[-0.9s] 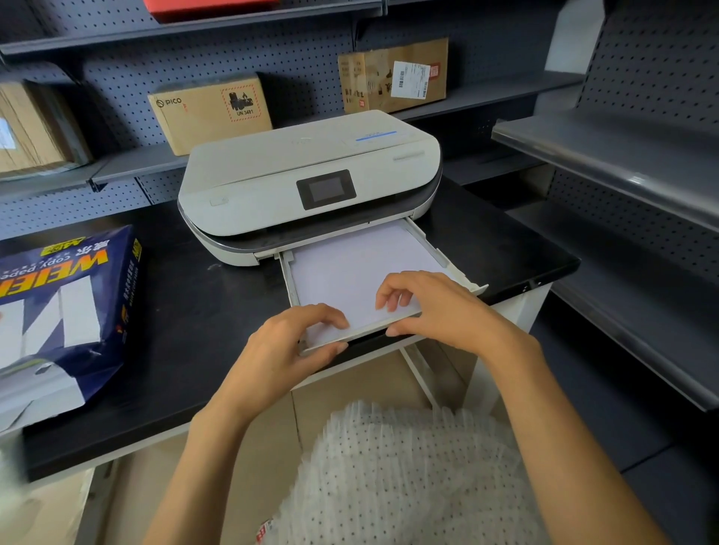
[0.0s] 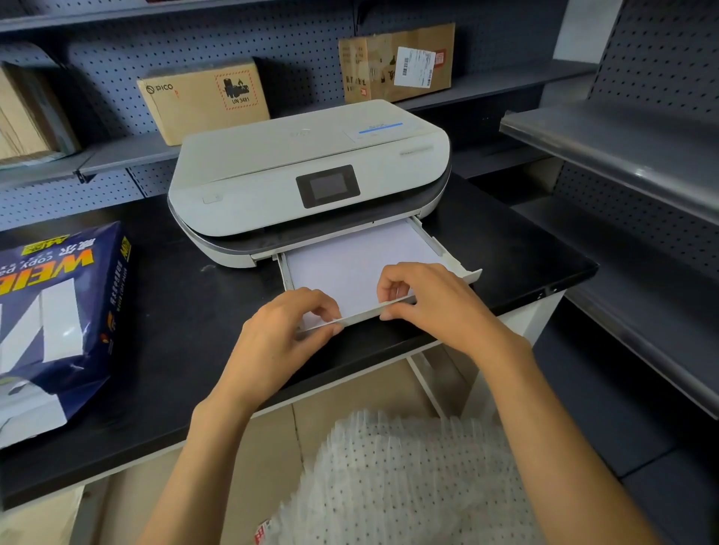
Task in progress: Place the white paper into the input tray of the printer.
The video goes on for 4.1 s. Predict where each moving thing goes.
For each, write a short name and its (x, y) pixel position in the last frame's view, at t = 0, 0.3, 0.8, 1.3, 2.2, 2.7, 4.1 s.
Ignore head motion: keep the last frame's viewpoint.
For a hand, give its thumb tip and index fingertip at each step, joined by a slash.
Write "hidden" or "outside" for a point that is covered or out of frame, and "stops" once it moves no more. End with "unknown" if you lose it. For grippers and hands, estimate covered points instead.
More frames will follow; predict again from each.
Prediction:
printer input tray loaded with white paper: (362, 273) (355, 263) (342, 248) (332, 245) (331, 239) (330, 239) (307, 239)
left hand: (337, 325)/(335, 321) (331, 306)/(329, 302) (318, 278)/(318, 272) (308, 266)/(308, 257) (304, 255)/(301, 246) (301, 252)/(300, 234) (278, 249)/(288, 238)
right hand: (380, 311)/(382, 304) (374, 295)/(375, 289) (362, 269)/(361, 264) (353, 257)/(352, 246) (350, 243)/(343, 219) (349, 242)/(345, 217) (325, 234)/(318, 216)

